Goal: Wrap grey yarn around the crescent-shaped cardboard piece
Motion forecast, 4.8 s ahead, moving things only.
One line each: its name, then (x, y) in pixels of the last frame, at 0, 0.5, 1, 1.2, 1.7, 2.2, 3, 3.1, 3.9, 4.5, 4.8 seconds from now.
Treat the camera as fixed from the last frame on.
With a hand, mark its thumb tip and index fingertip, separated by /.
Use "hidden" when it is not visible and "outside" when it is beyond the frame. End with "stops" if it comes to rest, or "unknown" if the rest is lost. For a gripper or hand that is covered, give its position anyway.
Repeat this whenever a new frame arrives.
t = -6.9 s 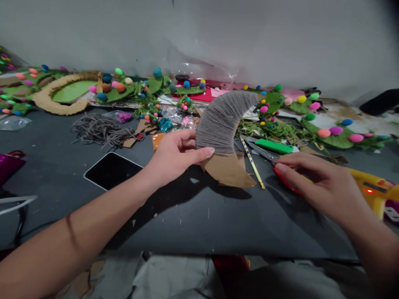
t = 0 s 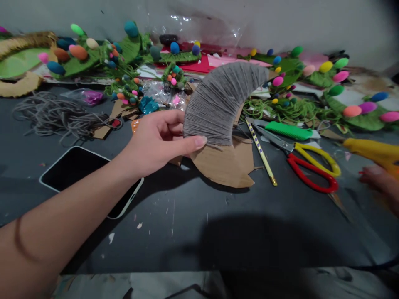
yarn-wrapped cardboard crescent: (213, 125) (214, 124) (210, 124) (210, 121) (213, 127) (214, 126) (212, 127) (211, 126) (216, 132) stops
left hand: (206, 149)/(207, 125) (205, 149)/(207, 127) (206, 145)/(204, 126) (206, 145)/(204, 126) (208, 147)/(207, 132) (212, 148)/(210, 131) (208, 144)/(207, 128) (207, 143)/(206, 127) (212, 151)/(208, 138) stops

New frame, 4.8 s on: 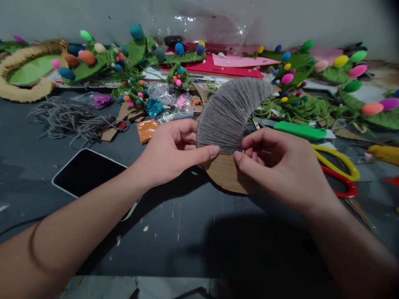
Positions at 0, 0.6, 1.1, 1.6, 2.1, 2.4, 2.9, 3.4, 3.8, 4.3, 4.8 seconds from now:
yarn-wrapped cardboard crescent: (223, 135) (223, 134) (210, 116) (179, 99) (84, 0) (204, 119) (224, 142) (223, 143) (223, 142) (223, 142) (216, 138)
left hand: (218, 155)/(215, 141) (218, 152)/(214, 140) (207, 133)/(205, 121) (172, 115)/(164, 112) (114, 52)/(87, 63) (199, 130)/(196, 120) (224, 160)/(219, 143) (223, 161)/(219, 145) (223, 160)/(219, 145) (222, 162)/(218, 145) (214, 148)/(209, 142)
right hand: (234, 159)/(242, 153) (227, 159)/(242, 153) (291, 117)/(286, 141) (284, 123)/(287, 145) (259, 137)/(257, 134) (248, 149)/(238, 140) (229, 159)/(244, 164) (228, 159)/(245, 165) (227, 159)/(244, 165) (228, 160)/(242, 166) (283, 118)/(273, 125)

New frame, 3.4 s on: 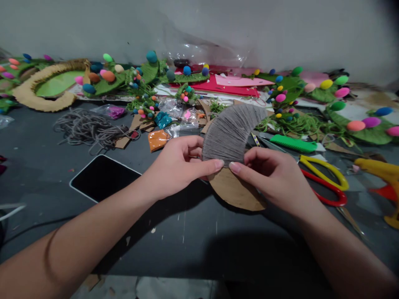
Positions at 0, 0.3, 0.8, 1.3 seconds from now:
left hand: (225, 169)/(221, 155) (226, 167)/(222, 155) (225, 169)/(221, 155) (217, 157)/(213, 152)
right hand: (230, 167)/(245, 173) (229, 167)/(243, 172) (230, 168)/(242, 173) (275, 134)/(267, 139)

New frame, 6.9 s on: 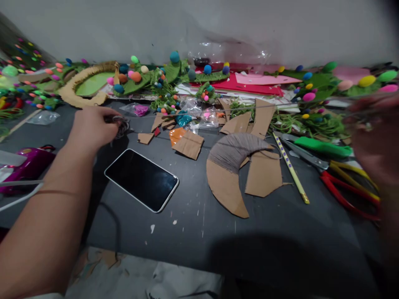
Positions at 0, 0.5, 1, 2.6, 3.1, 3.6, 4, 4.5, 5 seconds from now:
length of grey yarn: hidden (330, 136) (332, 142) (376, 193) (338, 163) (330, 147) (266, 160) (282, 134) (266, 127)
left hand: (122, 123)/(120, 117) (122, 123)/(121, 119) (123, 125)/(121, 117) (218, 139)/(224, 133) (216, 112)/(210, 90) unknown

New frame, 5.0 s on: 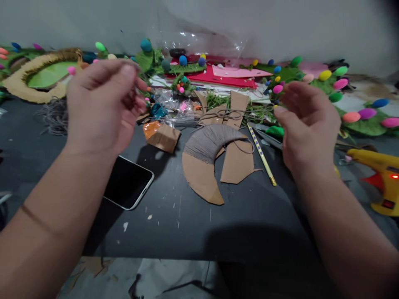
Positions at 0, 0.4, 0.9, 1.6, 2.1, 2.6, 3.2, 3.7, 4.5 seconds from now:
yarn-wrapped cardboard crescent: (201, 157) (201, 157) (201, 157) (201, 157) (201, 157) (211, 148) (216, 141) (216, 145) (208, 133)
length of grey yarn: (231, 116) (211, 140) (227, 129) (216, 152) (211, 160) (277, 140) hidden hidden (222, 140)
left hand: (146, 76)/(143, 75) (206, 151)/(207, 154) (178, 127)/(183, 133) (211, 154)/(204, 142) (195, 149)/(183, 144) (200, 142)/(194, 131) (169, 125)/(174, 127) (183, 108)/(182, 91) (203, 126)/(204, 127)
right hand: (274, 112)/(286, 89) (216, 160)/(205, 139) (267, 119)/(278, 143) (209, 166)/(204, 151) (216, 160)/(226, 174) (216, 152)/(232, 168) (231, 146)/(249, 162) (227, 153)/(249, 166) (229, 144)/(226, 145)

